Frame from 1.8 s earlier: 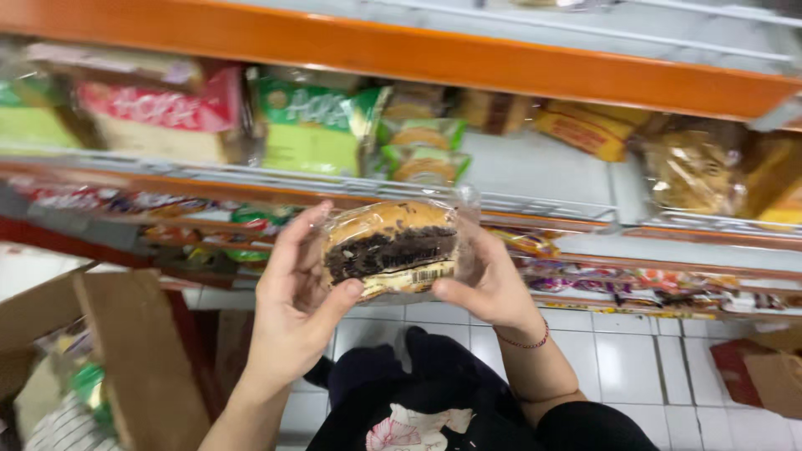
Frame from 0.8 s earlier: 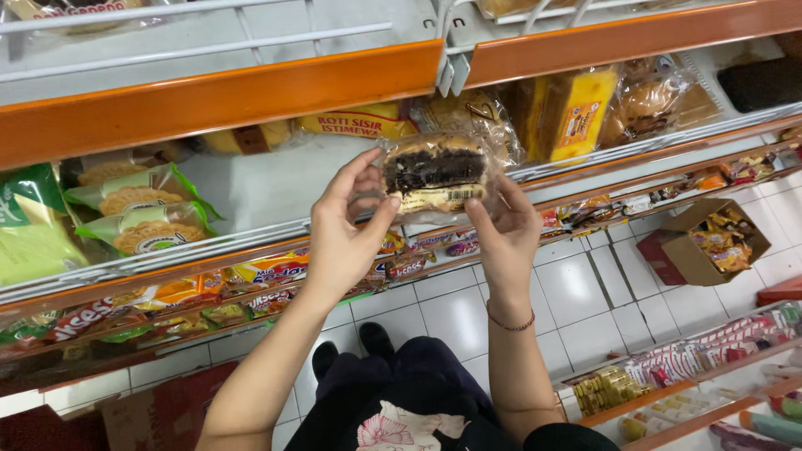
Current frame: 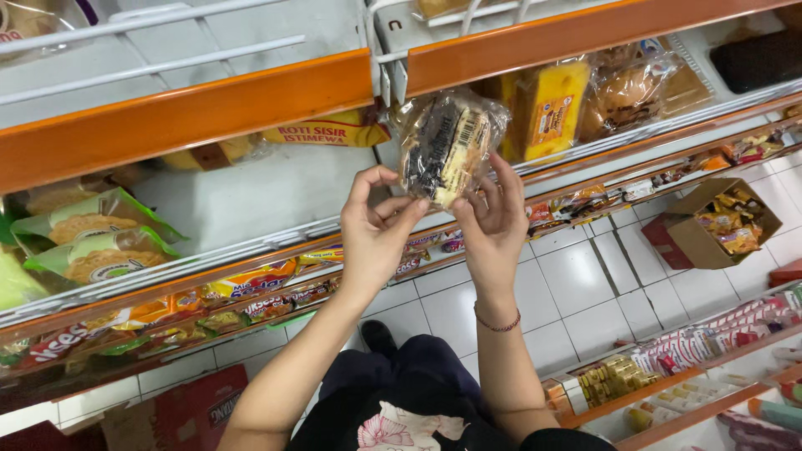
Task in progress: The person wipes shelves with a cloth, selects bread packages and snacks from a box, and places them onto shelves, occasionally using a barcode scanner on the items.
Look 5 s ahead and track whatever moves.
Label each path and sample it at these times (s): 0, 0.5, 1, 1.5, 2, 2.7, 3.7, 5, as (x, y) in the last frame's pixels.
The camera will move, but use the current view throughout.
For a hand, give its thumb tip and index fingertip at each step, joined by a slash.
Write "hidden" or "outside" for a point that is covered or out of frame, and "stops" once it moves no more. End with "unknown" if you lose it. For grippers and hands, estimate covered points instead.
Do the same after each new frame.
chocolate-filled bun in clear wrapper: (447, 148) (471, 135) (468, 134) (460, 140) (445, 145) (399, 155) (478, 134) (469, 152)
left hand: (423, 205)/(398, 179) (454, 188)/(435, 155) (454, 173)/(445, 130) (453, 183)/(434, 129) (433, 175)/(414, 124) (398, 186)/(383, 141) (478, 154)/(452, 91) (460, 180)/(423, 132)
right hand: (457, 204)/(491, 159) (470, 178)/(501, 139) (475, 150)/(504, 116) (475, 167)/(503, 138) (449, 176)/(481, 135) (472, 148)/(482, 133) (497, 140)/(528, 106) (491, 164)/(512, 152)

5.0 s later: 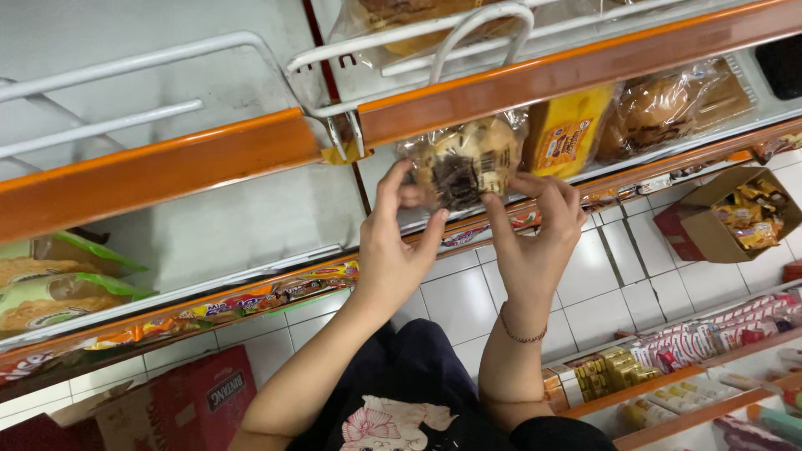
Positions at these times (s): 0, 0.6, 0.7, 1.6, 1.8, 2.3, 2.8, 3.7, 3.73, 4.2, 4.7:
chocolate-filled bun in clear wrapper: (466, 163) (470, 151) (477, 159) (497, 139) (497, 139) (497, 139) hidden hidden hidden hidden hidden
left hand: (446, 217)/(404, 162) (447, 196)/(418, 149) (451, 209)/(425, 162) (401, 269)/(359, 231) (309, 320)/(250, 309) outside outside outside outside outside outside
right hand: (484, 197)/(509, 186) (490, 187)/(509, 180) (500, 195)/(513, 189) (433, 269)/(443, 252) (333, 322)/(332, 302) outside outside outside outside outside outside

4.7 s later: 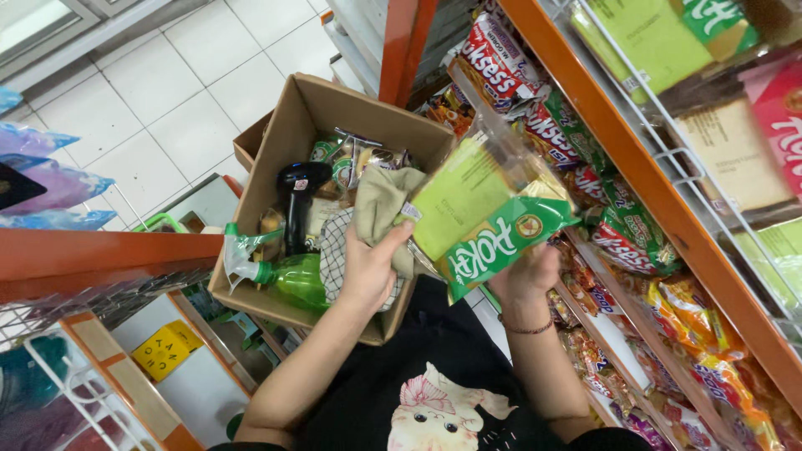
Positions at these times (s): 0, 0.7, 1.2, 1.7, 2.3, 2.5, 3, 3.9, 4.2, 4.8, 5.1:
green Aoka bread package: (489, 210) (514, 246) (589, 198) (546, 216) (515, 198) (474, 190) (489, 164) (472, 170) (457, 176) (438, 175) (477, 202)
olive-green cloth: (383, 210) (486, 203) (502, 256) (474, 271) (457, 253) (487, 223) (477, 238) (350, 175) stops
white checkered cloth: (341, 257) (341, 257) (341, 257) (341, 257) (341, 257) (341, 257) (341, 257) (372, 249) (367, 236) (462, 220) (442, 217)
left hand: (410, 228)/(396, 196) (496, 236)/(521, 195) (505, 285)/(546, 261) (531, 269)/(478, 210) (484, 289)/(505, 254) (505, 260)/(522, 223) (483, 264)/(511, 235) (397, 265)/(361, 219) (365, 263)/(358, 226) (491, 249)/(478, 216) (465, 250)/(455, 216)
right hand: (561, 240)/(520, 190) (566, 228)/(504, 201) (695, 178)/(642, 119) (614, 182)/(571, 160) (566, 182)/(527, 164) (544, 206)/(490, 182) (571, 144)/(527, 117) (532, 141)/(498, 134) (505, 148)/(475, 133) (506, 175)/(454, 166) (518, 173)/(462, 166)

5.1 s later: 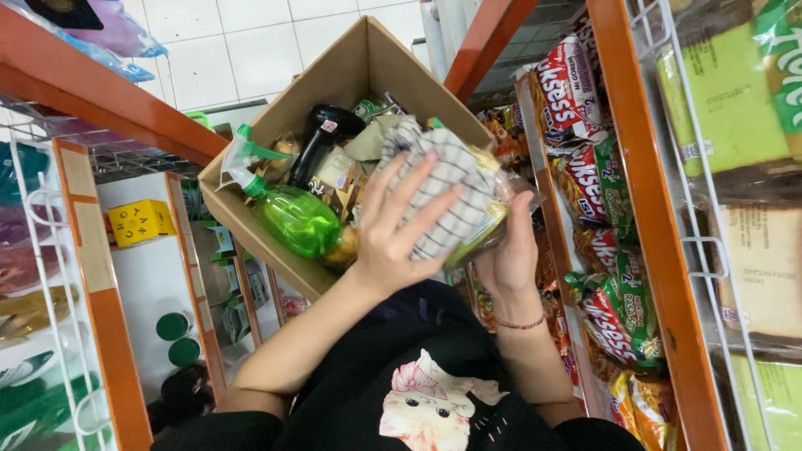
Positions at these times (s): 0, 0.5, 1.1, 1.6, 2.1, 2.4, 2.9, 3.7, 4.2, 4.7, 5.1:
green Aoka bread package: (482, 200) (504, 185) (535, 200) (500, 238) (474, 226) (483, 226) (384, 155) (452, 163) (448, 151) (448, 142) (450, 158)
white checkered cloth: (439, 190) (407, 236) (463, 239) (456, 178) (438, 144) (375, 142) (387, 193) stops
black barcode scanner: (328, 129) (328, 129) (328, 129) (328, 129) (328, 129) (328, 129) (328, 129) (340, 118) (346, 96) (427, 196) (434, 221)
left hand: (449, 239)/(453, 196) (405, 246)/(391, 176) (471, 278)/(498, 269) (481, 245)/(488, 202) (448, 198)/(449, 154) (393, 136)/(387, 110) (366, 152)/(393, 125) (338, 145)/(314, 105) (350, 126)/(329, 118) (429, 230)/(424, 204) (433, 251)/(435, 218)
right hand: (535, 188)/(484, 162) (606, 203)/(561, 155) (592, 225)/(546, 175) (521, 248)/(477, 189) (497, 227)/(466, 186) (511, 245)/(488, 199) (349, 205)/(401, 108) (472, 171)/(477, 157) (448, 178)/(472, 148) (450, 175)/(471, 142) (451, 189)/(471, 153)

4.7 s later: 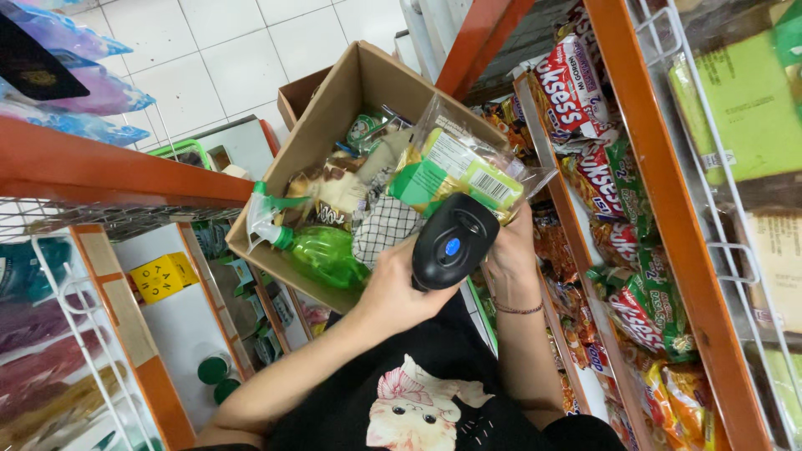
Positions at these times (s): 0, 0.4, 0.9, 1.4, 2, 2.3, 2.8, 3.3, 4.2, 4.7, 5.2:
green Aoka bread package: (461, 173) (466, 190) (494, 262) (567, 285) (645, 436) outside outside outside outside stops
black barcode scanner: (452, 242) (463, 264) (400, 243) (442, 323) (511, 386) (613, 368) (710, 391) (800, 423) (787, 399) (796, 403) (577, 277)
left hand: (460, 277)/(451, 251) (466, 295)/(463, 263) (415, 296)/(438, 250) (443, 383)/(489, 292) (496, 429)/(561, 379) (594, 433)/(661, 385) (694, 443)/(758, 387) (790, 445)/outside (777, 428)/outside (784, 438)/outside (590, 324)/(589, 297)
right hand: (468, 208)/(483, 168) (472, 222)/(486, 180) (508, 265)/(543, 211) (555, 301)/(518, 270) outside/(684, 424) outside outside outside outside outside (711, 401)/(725, 402)

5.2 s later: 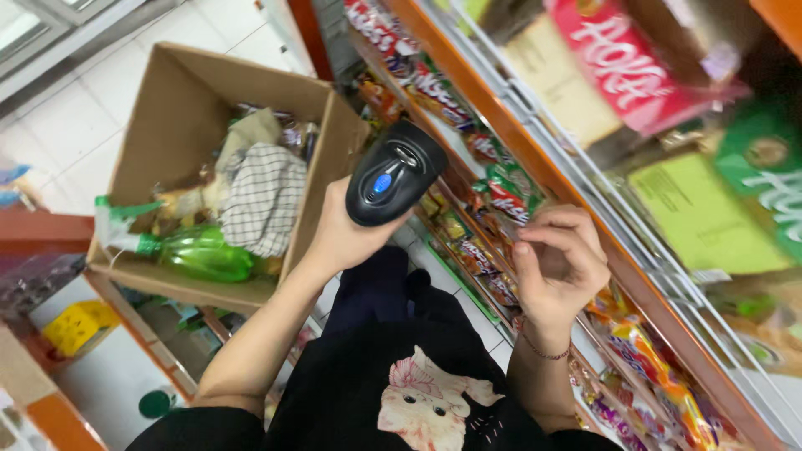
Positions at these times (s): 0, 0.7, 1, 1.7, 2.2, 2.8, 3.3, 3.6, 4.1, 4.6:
black barcode scanner: (395, 174) (231, 174) (228, 169) (207, 153) stops
purple Ketan Hitam bun packet: hidden hidden hidden (237, 99) (389, 124) outside hidden hidden outside outside
left hand: (408, 210)/(398, 185) (238, 187)/(233, 187) (233, 188)/(208, 172) (225, 158)/(183, 97) (375, 178)/(356, 31) (732, 299)/outside unknown
right hand: (514, 235)/(524, 229) (289, 119)/(288, 118) (297, 143)/(290, 114) (244, 110)/(249, 74) (425, 180)/(472, 71) outside outside outside outside outside

